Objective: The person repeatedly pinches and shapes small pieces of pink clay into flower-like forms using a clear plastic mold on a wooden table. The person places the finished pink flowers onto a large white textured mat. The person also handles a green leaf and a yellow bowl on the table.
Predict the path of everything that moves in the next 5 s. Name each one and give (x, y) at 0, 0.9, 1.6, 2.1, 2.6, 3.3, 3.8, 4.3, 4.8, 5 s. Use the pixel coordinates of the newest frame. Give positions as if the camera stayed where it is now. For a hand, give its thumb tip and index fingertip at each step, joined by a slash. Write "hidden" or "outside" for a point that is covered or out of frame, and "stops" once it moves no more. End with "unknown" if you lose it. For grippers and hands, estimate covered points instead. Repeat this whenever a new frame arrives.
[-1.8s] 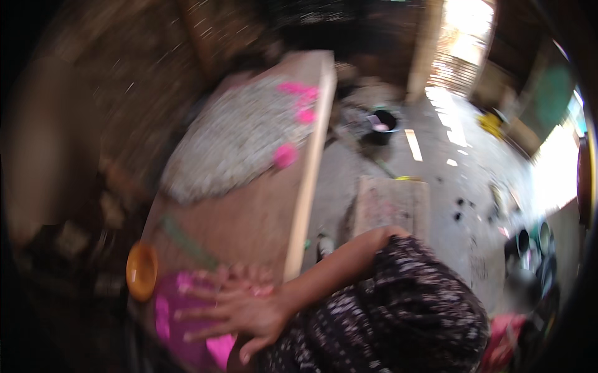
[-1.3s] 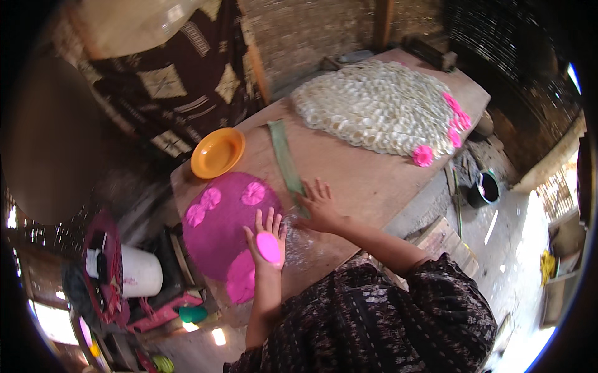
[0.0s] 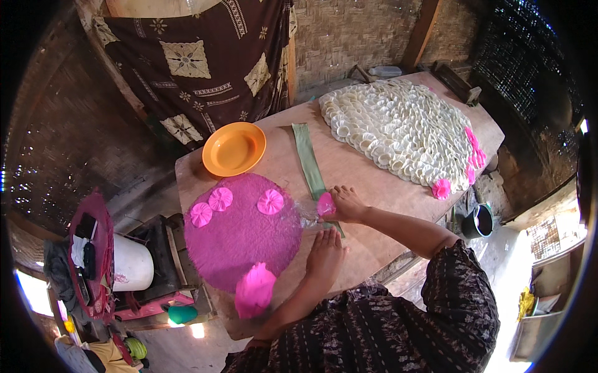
clear plastic sheet: (306, 212) (299, 153) (333, 266) stops
small flattened piece of pink clay: (325, 204) (308, 145) (371, 177) (328, 213) (344, 201) stops
small pink clay ruffle: hidden hidden hidden hidden (305, 217) (319, 229) (299, 232) (282, 195) (227, 192) (228, 190)
left hand: (346, 252)/(335, 236) (349, 249)/(335, 236) (329, 219)/(321, 209) (325, 223)/(324, 216) (281, 222)/(298, 213) (314, 234)/(307, 216) (282, 233)/(278, 218) (253, 243)/(253, 229) (213, 247)/(217, 237) (208, 246)/(213, 235)
right hand: (324, 222)/(330, 196) (301, 152)/(308, 132) (365, 176)/(368, 174) (333, 205)/(332, 205) (328, 208)/(318, 209) (323, 236)/(323, 225) (324, 232)/(303, 230) (293, 198)/(274, 195) (238, 194)/(225, 194) (243, 193)/(229, 193)

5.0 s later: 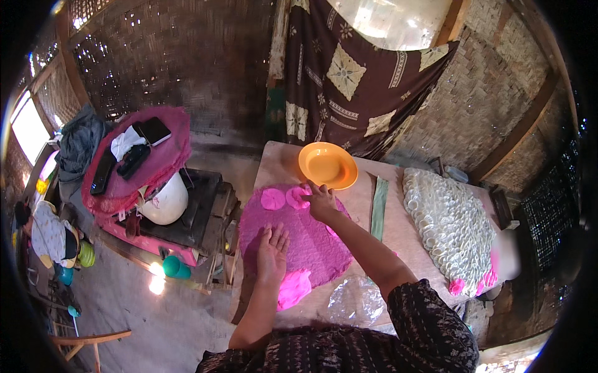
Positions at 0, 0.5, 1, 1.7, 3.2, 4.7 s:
clear plastic sheet: (356, 300) (356, 300) (356, 300) (356, 300) hidden (358, 254)
small flattened piece of pink clay: (395, 254) (395, 254) (395, 254) (378, 259) (340, 260) (376, 257)
pink clay flower: (298, 197) (338, 241) (395, 284) (499, 276) (495, 270) (495, 270)
small pink clay ruffle: (301, 195) (338, 240) (394, 284) (498, 276) hidden hidden
left hand: (266, 229)/(270, 223) (310, 230)/(321, 229) (381, 265)/(383, 260) (374, 267)/(377, 248) (330, 237)/(347, 229) (372, 306)/(371, 289)
right hand: (313, 206)/(300, 198) (355, 256)/(336, 238) (400, 290)/(404, 263) (498, 273)/(509, 269) (405, 268)/(405, 266) (372, 254)/(375, 247)

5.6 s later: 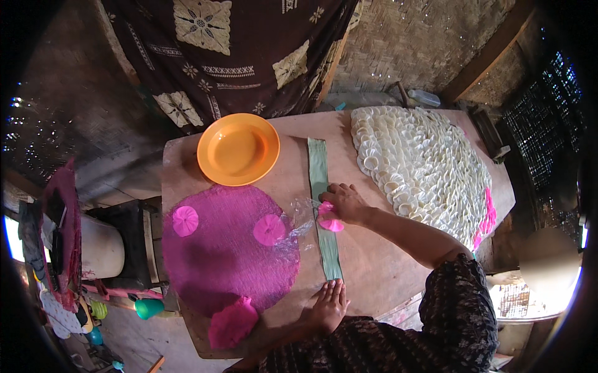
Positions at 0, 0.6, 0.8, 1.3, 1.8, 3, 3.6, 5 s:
clear plastic sheet: (301, 222) (303, 231) (313, 251) (332, 290) stops
small flattened piece of pink clay: (328, 214) (322, 189) (347, 245) (343, 249) (343, 239) hidden (345, 243) (345, 243)
pink clay flower: (269, 229) (269, 229) (269, 229) (269, 229) (269, 229) (269, 229) (268, 232) (357, 280)
small pink clay ruffle: hidden hidden hidden hidden (311, 253) (307, 281) (280, 228) (359, 276)
left hand: (349, 302)/(342, 284) (321, 256)/(294, 232) (312, 240)/(297, 221) (335, 252)/(336, 244) (286, 249)/(297, 244) (299, 277)/(304, 263) (281, 268)/(285, 252) (315, 269)/(333, 258)
right hand: (324, 219)/(322, 201) (313, 195)/(316, 185) (346, 237)/(344, 233) (351, 248)/(349, 240) (342, 241)/(338, 238) (317, 285)/(308, 278) (286, 243)/(279, 226) (377, 278)/(369, 259)

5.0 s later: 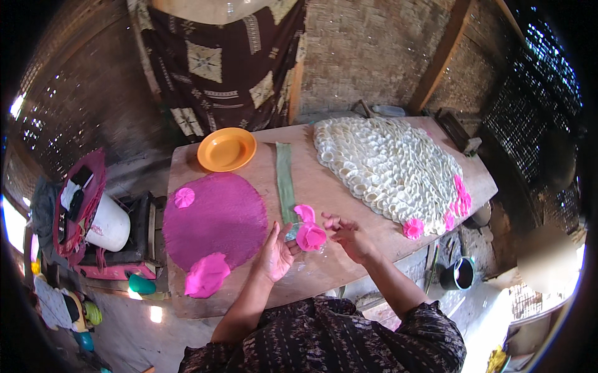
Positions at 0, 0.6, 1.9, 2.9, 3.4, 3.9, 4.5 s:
large lump of pink clay: (206, 275) (206, 275) hidden (193, 267) (183, 254) (198, 261) (179, 272)
small flattened piece of pink clay: (305, 214) (305, 214) (267, 204) hidden hidden hidden hidden
pink clay flower: (311, 237) (376, 222) (461, 184) stops
small pink clay ruffle: (315, 237) (374, 223) hidden hidden hidden hidden hidden
small piece of pink clay: hidden hidden hidden hidden hidden (220, 235) (240, 232)
left hand: (274, 223)/(293, 223) (368, 231)/(353, 201) (274, 201)/(266, 192) (210, 273)/(180, 253) (210, 260)/(194, 250) (209, 266)/(188, 254) (198, 273)/(164, 264)
right hand: (331, 238)/(321, 220) (375, 229)/(384, 203) (441, 161)/(437, 154) (191, 241)/(194, 240) (172, 253)/(188, 252) (217, 214)/(208, 233) (221, 238)/(210, 228)

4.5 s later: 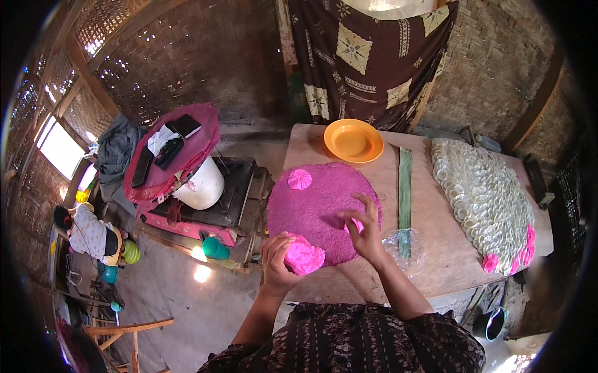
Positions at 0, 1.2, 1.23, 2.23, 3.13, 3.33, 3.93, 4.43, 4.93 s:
large lump of pink clay: (303, 256) (304, 265) (305, 264) (309, 252) (300, 245) (311, 246) (298, 235) stops
left hand: (314, 258)/(290, 244) (310, 260)/(297, 249) (310, 260)/(297, 250) (313, 257)/(308, 234) (327, 251)/(314, 226) (326, 249)/(320, 230) (313, 220)/(301, 185) (309, 207)/(336, 188) (359, 226)/(360, 212)
right hand: (343, 228)/(338, 216) (330, 268)/(310, 254) (330, 268)/(310, 254) (370, 209)/(375, 207) (256, 242)/(250, 221) (337, 173)/(346, 153) (354, 165)/(361, 149) (326, 238)/(320, 210) (416, 237)/(397, 229)

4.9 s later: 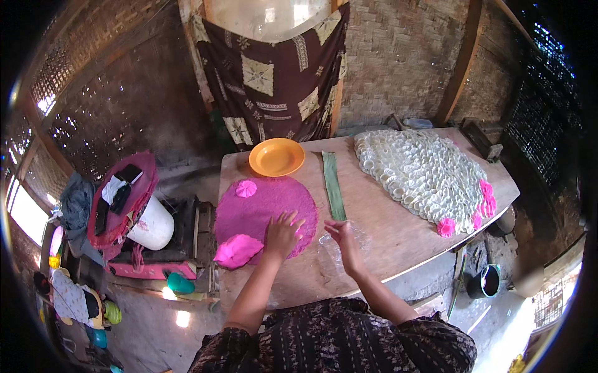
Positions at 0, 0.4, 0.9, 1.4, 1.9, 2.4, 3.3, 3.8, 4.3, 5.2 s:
clear plastic sheet: (342, 248) (342, 248) (342, 248) (342, 248) (342, 248) (342, 248) (297, 224) (319, 198) (324, 221) (328, 177)
small piece of pink clay: (295, 230) (313, 233) (374, 239) hidden hidden hidden (315, 225) (339, 206) (342, 223) (338, 177)
left hand: (298, 231)/(296, 219) (339, 230)/(340, 209) (328, 227)/(353, 176) unknown
right hand: (347, 224)/(329, 222) (340, 248)/(339, 193) (352, 264)/(349, 180) (316, 256)/(312, 185) (306, 315)/(279, 278) (306, 248)/(297, 231) (317, 221)/(320, 211) (338, 204)/(341, 199) (339, 239)/(348, 210) (333, 183)/(342, 162)

